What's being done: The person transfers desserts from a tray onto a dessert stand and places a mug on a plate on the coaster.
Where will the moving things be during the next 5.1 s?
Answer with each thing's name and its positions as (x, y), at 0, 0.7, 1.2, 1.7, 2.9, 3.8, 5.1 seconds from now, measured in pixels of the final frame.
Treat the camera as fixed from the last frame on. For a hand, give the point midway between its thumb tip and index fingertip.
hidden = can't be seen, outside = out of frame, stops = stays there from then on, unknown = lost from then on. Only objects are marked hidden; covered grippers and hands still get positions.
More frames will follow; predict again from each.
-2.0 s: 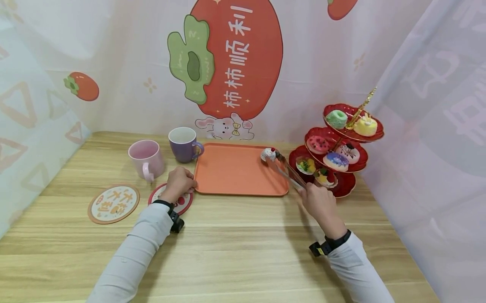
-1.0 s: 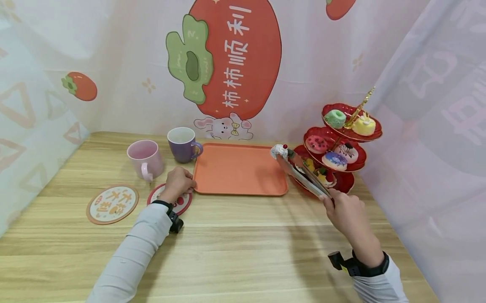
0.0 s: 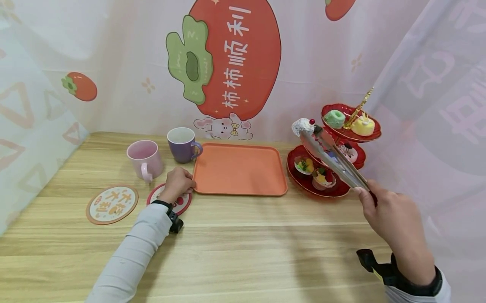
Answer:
white cake with a cherry: (303, 127) (335, 117) (354, 119) (362, 120) (358, 124) (350, 130) (350, 130)
red-handled tongs: (344, 170) (374, 166) (390, 165) (397, 167) (395, 170) (399, 167) (295, 170)
right hand: (359, 192) (391, 189) (406, 196) (412, 198) (414, 202) (413, 200) (310, 185)

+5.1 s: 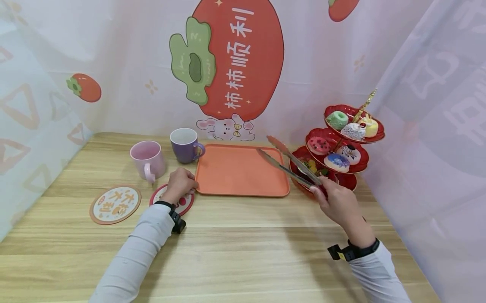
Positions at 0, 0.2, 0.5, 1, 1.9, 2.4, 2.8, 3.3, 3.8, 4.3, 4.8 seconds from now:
red-handled tongs: (298, 171) (285, 173) (274, 175) (264, 172) stops
left hand: (193, 184) (193, 184) (193, 184) (192, 184) (193, 185) (193, 185) (192, 186) (194, 185) (198, 181) (205, 204) (208, 220)
right hand: (312, 186) (299, 186) (283, 185) (270, 181) (264, 182) (265, 184) (265, 183) (265, 179) (259, 189) (255, 203) (254, 213)

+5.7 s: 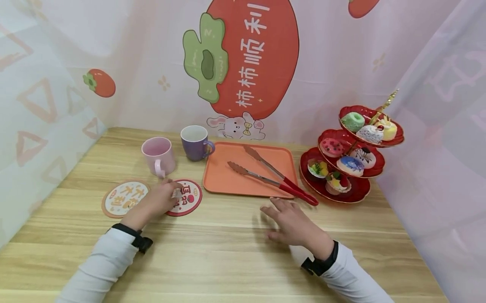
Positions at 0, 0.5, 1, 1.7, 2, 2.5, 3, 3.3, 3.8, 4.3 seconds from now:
red-rimmed round coaster: (181, 197) (181, 197) (181, 197) (182, 200) (185, 196) (213, 206) (234, 220) (236, 221) (237, 222) (253, 219)
left hand: (175, 194) (169, 190) (165, 188) (162, 188) (166, 183) (193, 193) (213, 208) (216, 210) (217, 211) (220, 215)
right hand: (260, 224) (260, 225) (261, 224) (261, 223) (257, 215) (253, 205) (247, 207) (247, 210) (249, 210) (265, 207)

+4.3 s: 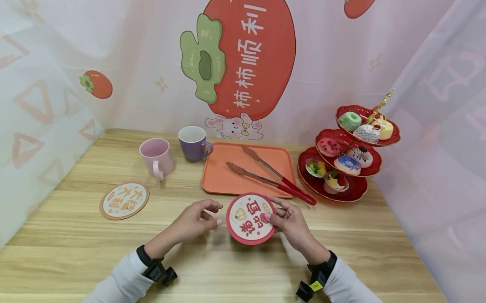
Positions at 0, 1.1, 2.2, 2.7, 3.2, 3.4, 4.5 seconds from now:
red-rimmed round coaster: (251, 219) (325, 219) (384, 221) (378, 223) stops
left hand: (218, 215) (215, 234) (212, 237) (213, 239) (212, 239) (212, 239) (209, 229)
right hand: (263, 207) (337, 209) (401, 218) (393, 223) (389, 228) (390, 229) (353, 211)

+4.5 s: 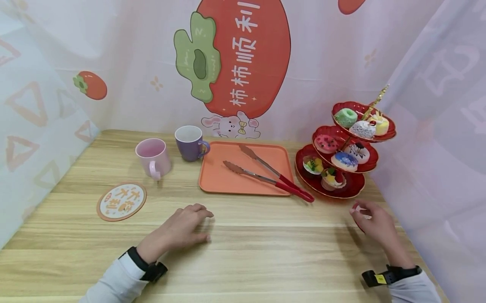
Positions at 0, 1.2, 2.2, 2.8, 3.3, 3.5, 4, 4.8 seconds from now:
left hand: (207, 228) (206, 223) (198, 163) (203, 148) (198, 151) (196, 152) (193, 152) (187, 155)
right hand: (351, 208) (278, 227) (274, 231) (275, 233) (275, 235) (274, 235) (275, 234) (273, 228)

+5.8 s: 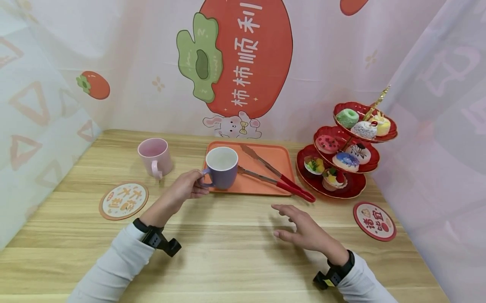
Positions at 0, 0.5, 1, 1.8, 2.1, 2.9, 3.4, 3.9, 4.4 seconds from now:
purple mug: (222, 167) (242, 185) (255, 203) (263, 215) (265, 217) (290, 217) (315, 214) (344, 214) (367, 213)
left hand: (198, 179) (211, 195) (221, 208) (227, 218) (230, 218) (229, 228) (221, 231) (219, 234) (220, 240)
right hand: (270, 220) (267, 211) (261, 211) (260, 218) (262, 219) (288, 220) (315, 215) (343, 216) (369, 214)

